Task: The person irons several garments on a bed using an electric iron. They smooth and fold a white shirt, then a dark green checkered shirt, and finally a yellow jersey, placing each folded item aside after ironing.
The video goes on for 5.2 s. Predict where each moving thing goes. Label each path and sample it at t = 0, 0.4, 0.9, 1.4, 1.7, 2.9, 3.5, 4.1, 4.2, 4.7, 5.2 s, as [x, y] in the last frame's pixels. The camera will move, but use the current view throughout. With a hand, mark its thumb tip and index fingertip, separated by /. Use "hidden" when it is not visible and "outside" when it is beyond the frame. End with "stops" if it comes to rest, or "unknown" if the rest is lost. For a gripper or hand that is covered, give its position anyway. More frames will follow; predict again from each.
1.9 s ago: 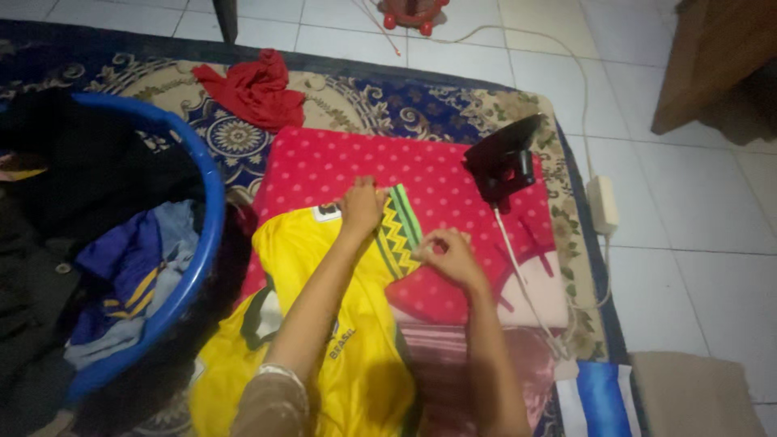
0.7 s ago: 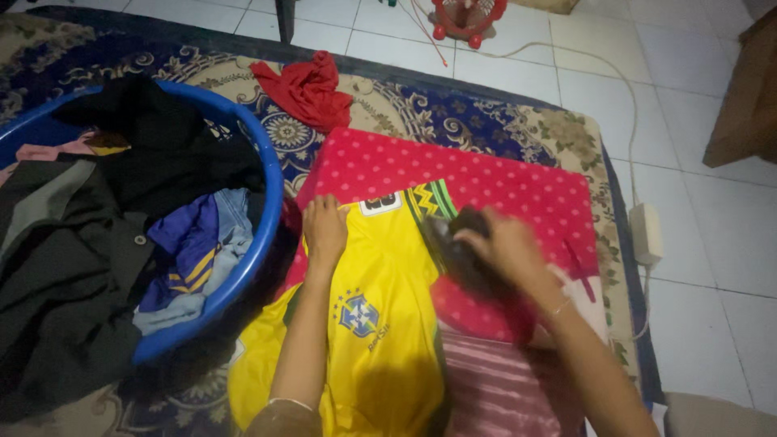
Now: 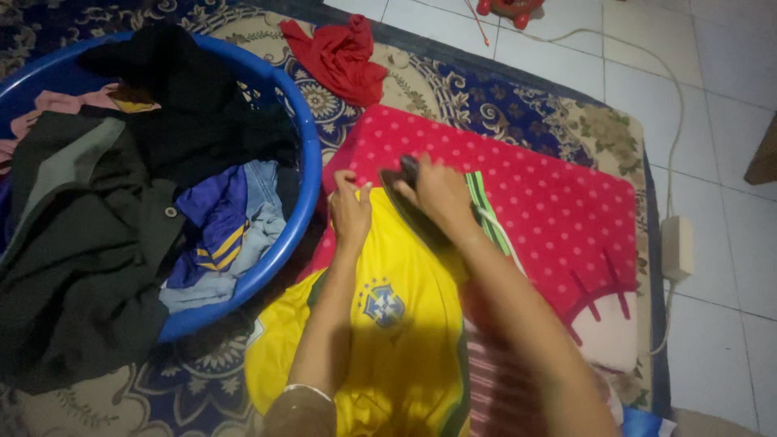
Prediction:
black electric iron: [419, 204] [477, 270] [404, 201] [480, 240] [469, 178] [561, 220] [614, 214] [628, 231] stops
yellow Brazil jersey: [376, 318] [378, 311] [371, 314] [379, 307] [382, 307] [386, 313] [403, 349] [410, 377] [456, 385] [456, 420] [467, 435]
left hand: [369, 185]/[351, 175] [364, 183]/[352, 176] [359, 183]/[337, 168] [423, 201]/[420, 180] [424, 207]/[416, 178] [419, 203]/[404, 183] [522, 217]/[516, 211] [527, 331]/[550, 280] [471, 342]/[493, 273] [376, 327]/[367, 314] [343, 385]/[343, 353]
right hand: [398, 186]/[424, 165] [461, 266]/[491, 244] [385, 185]/[411, 166] [464, 226]/[496, 214] [449, 158]/[479, 148] [547, 191]/[583, 186] [611, 219]/[618, 220] [580, 307]/[584, 283] [643, 333]/[657, 319] [448, 364]/[465, 342] [596, 389]/[606, 376]

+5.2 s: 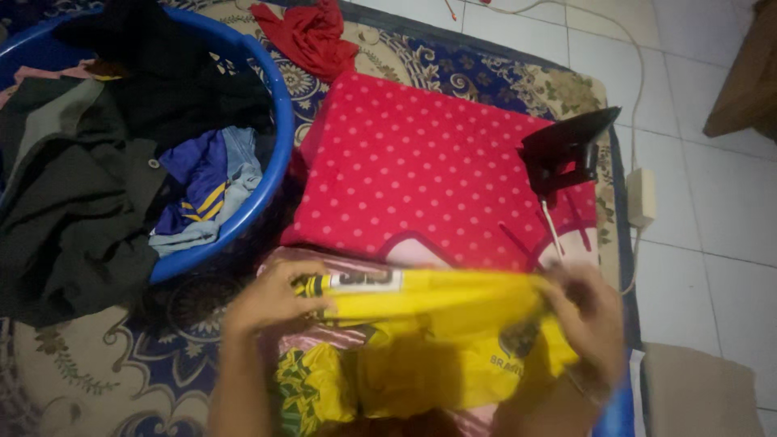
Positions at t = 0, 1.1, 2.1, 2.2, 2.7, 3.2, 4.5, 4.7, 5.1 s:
black electric iron: [567, 152] [567, 152] [435, 169] [435, 157] [432, 175] [430, 194] [511, 203] [488, 218] [468, 192]
yellow Brazil jersey: [437, 340] [468, 299] [469, 295] [470, 295] [474, 289] [476, 290] [483, 290] [486, 286] [484, 283]
left hand: [326, 307]/[325, 282] [379, 201]/[372, 200] [371, 201]/[351, 191] [372, 201]/[349, 189] [372, 199]/[349, 183] [370, 196]/[343, 182] [370, 194]/[348, 181] [385, 190]/[367, 170] [379, 186]/[361, 170]
right hand: [549, 293]/[556, 281] [457, 203]/[478, 179] [413, 162]/[437, 146] [414, 147]/[440, 134] [410, 169]/[427, 151] [410, 195]/[432, 183] [492, 217]/[497, 196] [470, 231]/[476, 213] [450, 211]/[459, 187]

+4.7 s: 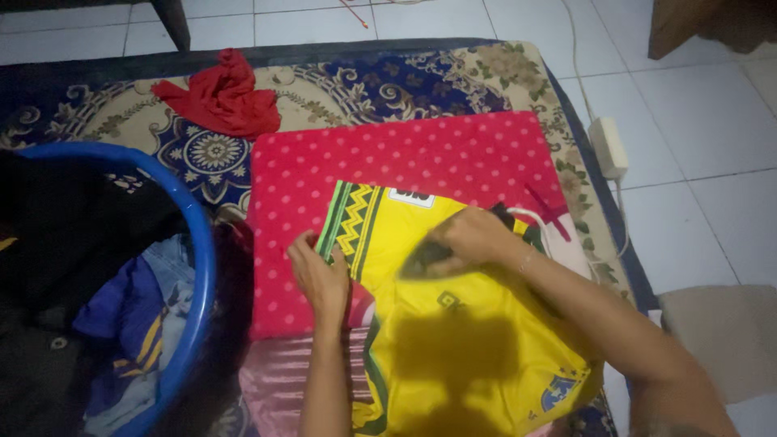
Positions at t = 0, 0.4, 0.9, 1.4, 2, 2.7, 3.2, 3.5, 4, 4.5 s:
black electric iron: [447, 252] [420, 225] [444, 179] [700, 203] [694, 267] stops
yellow Brazil jersey: [467, 325] [465, 320] [465, 324] [507, 305] [507, 305] [480, 330] [445, 265] [370, 269] [372, 278] [406, 303]
left hand: [334, 249]/[308, 235] [327, 246]/[302, 236] [329, 246]/[304, 229] [654, 306]/[664, 285] [642, 318]/[646, 303] [463, 232]/[454, 206] [333, 114]/[324, 106] [275, 206]/[241, 187] [278, 289]/[274, 289] [291, 342]/[304, 322]
right hand: [433, 271]/[435, 247] [408, 252]/[412, 221] [418, 170]/[444, 150] [765, 192]/[739, 198] [709, 267]/[692, 270] [592, 321]/[588, 289] [624, 145]/[620, 133] [528, 174]/[534, 165] [489, 234]/[487, 225] [570, 293]/[566, 268]

